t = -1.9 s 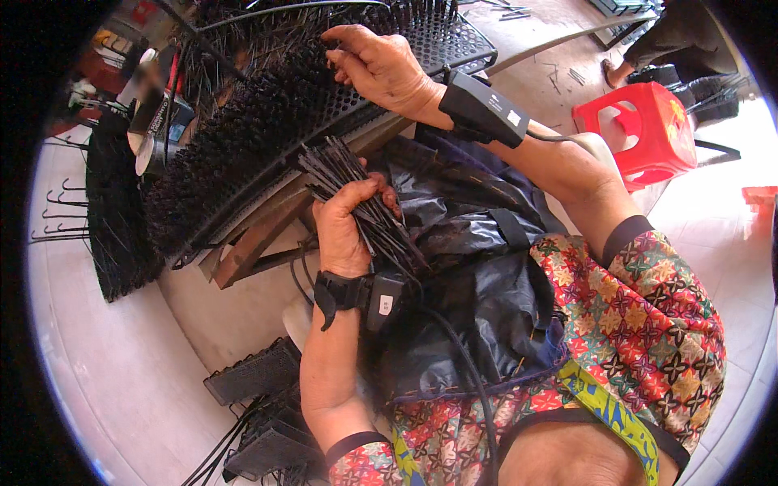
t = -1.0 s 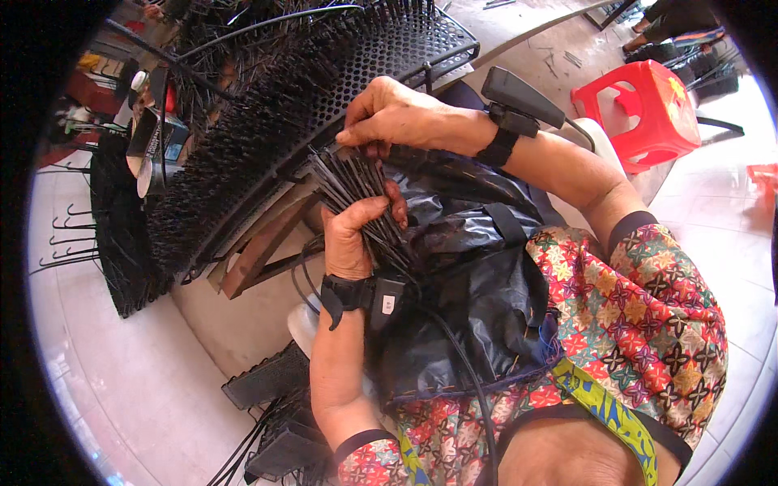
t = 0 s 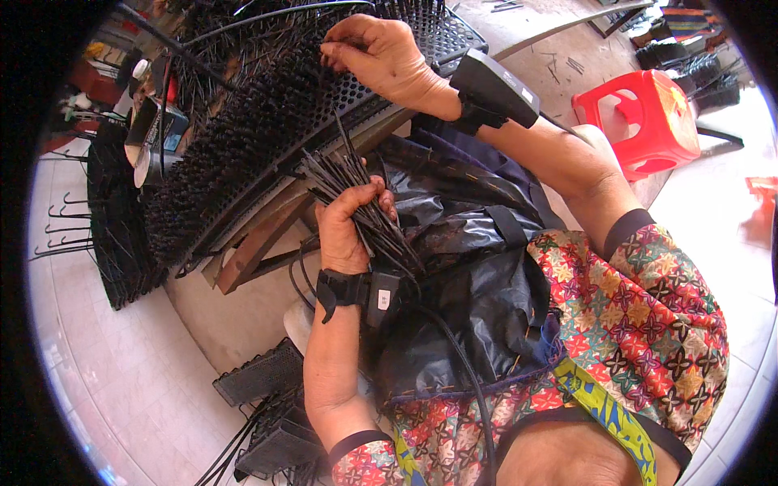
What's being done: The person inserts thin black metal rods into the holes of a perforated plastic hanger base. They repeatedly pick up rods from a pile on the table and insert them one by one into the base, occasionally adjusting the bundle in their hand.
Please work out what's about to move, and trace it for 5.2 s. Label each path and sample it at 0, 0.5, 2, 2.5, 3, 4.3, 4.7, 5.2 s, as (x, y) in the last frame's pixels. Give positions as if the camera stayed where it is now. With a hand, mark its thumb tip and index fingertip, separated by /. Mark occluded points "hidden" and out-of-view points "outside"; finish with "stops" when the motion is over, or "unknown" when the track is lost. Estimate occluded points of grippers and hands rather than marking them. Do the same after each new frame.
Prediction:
left hand: (368, 187)/(365, 164) (367, 190)/(365, 164) (371, 188)/(365, 161) (374, 189)/(370, 161) (374, 188)/(368, 159) (381, 189)/(378, 166) (383, 192)/(382, 167) (388, 196)/(387, 168)
right hand: (325, 49)/(325, 45) (307, 102)/(306, 89) (327, 111)/(347, 97) (319, 46)/(326, 35) (326, 90)/(312, 78) (295, 88)/(306, 81) (304, 108)/(299, 100) (340, 165)/(348, 158)

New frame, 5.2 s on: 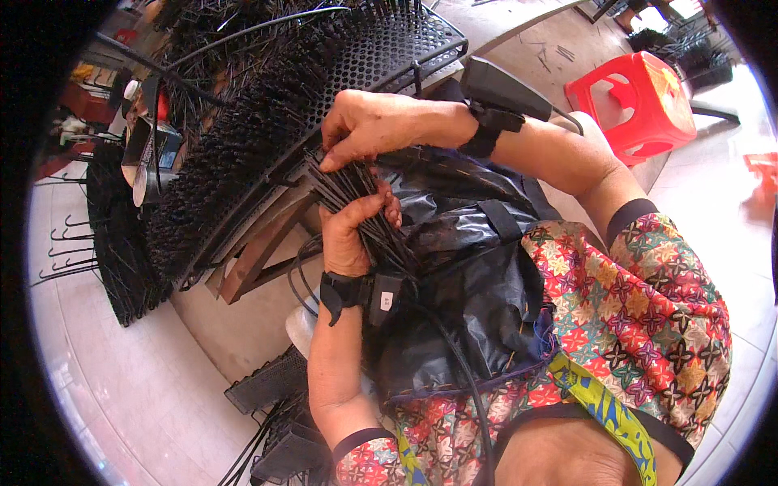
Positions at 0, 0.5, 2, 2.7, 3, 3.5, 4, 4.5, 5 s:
few thin black rods: hidden (359, 154) (321, 74) (328, 76) (315, 84) hidden hidden hidden hidden
left hand: (377, 199)/(375, 171) (387, 194)/(382, 173) (373, 192)/(372, 171) (371, 191)/(369, 170) (371, 190)/(370, 168) (370, 189)/(367, 167) stops
right hand: (329, 172)/(337, 164) (343, 126)/(343, 125) (318, 67)/(313, 55) (324, 65)/(321, 57) (316, 84)/(308, 75) (309, 84)/(296, 68) (300, 91)/(294, 78) (293, 89)/(288, 80) (294, 104)/(286, 92)

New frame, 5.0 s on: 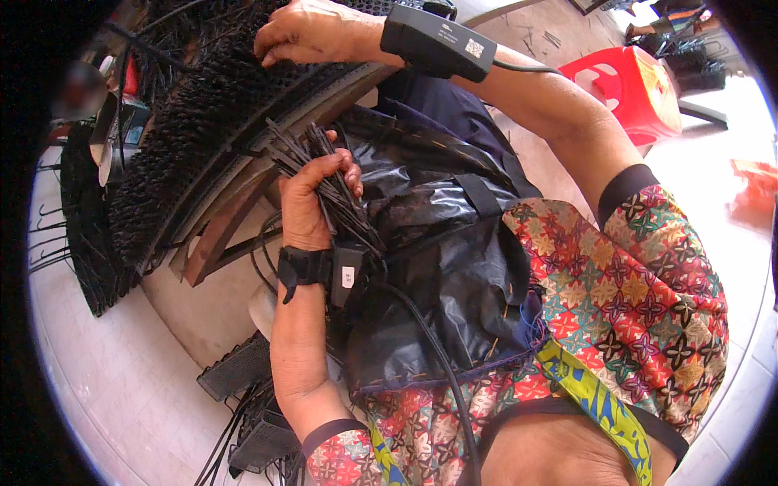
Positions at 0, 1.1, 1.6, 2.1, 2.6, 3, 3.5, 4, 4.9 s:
bundle of thin black rods: (326, 182) (318, 183) (262, 181) (269, 170) (304, 175) (322, 180) (302, 181) (306, 182) (318, 185)
thin black rod: hidden hidden hidden hidden hidden (329, 115) (294, 44) hidden hidden
left hand: (333, 159)/(335, 135) (326, 156)/(325, 134) (237, 149)/(221, 141) (301, 132)/(275, 117) (338, 162)/(329, 150) (352, 173)/(348, 164) (319, 162)/(317, 156) (328, 162)/(327, 157) (350, 175)/(346, 158)
right hand: (264, 68)/(257, 56) (310, 59)/(312, 40) (317, 136)/(308, 181) (315, 131)/(296, 140) (314, 106)/(309, 105) (315, 72)/(321, 74) (291, 24)/(293, 15) (264, 50)/(259, 35) (285, 108)/(289, 107)

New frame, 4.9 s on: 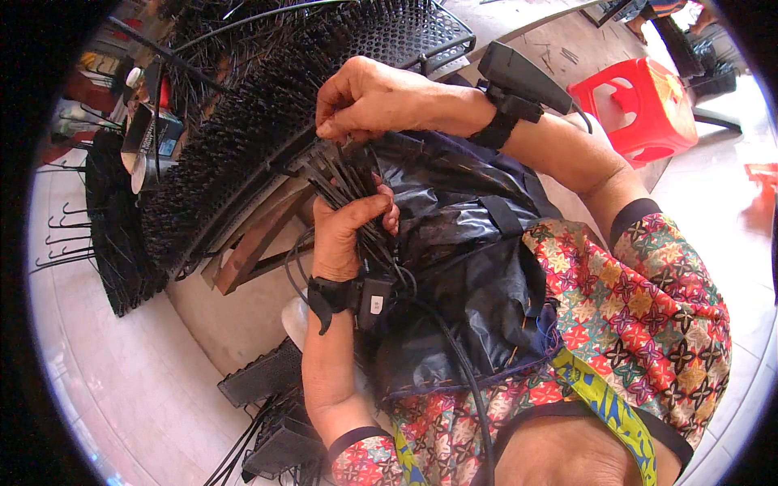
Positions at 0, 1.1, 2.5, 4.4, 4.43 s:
bundle of thin black rods: (353, 207) (344, 206) (348, 198) (296, 186) (295, 185)
left hand: (383, 198)/(378, 182) (352, 189)/(354, 182) (362, 177)/(364, 172) (303, 164)/(299, 158) (303, 163)/(300, 159)
right hand: (322, 136)/(325, 134) (308, 102)/(311, 93) (314, 95)/(324, 79) (440, 23)/(448, 16) (440, 23)/(448, 16)

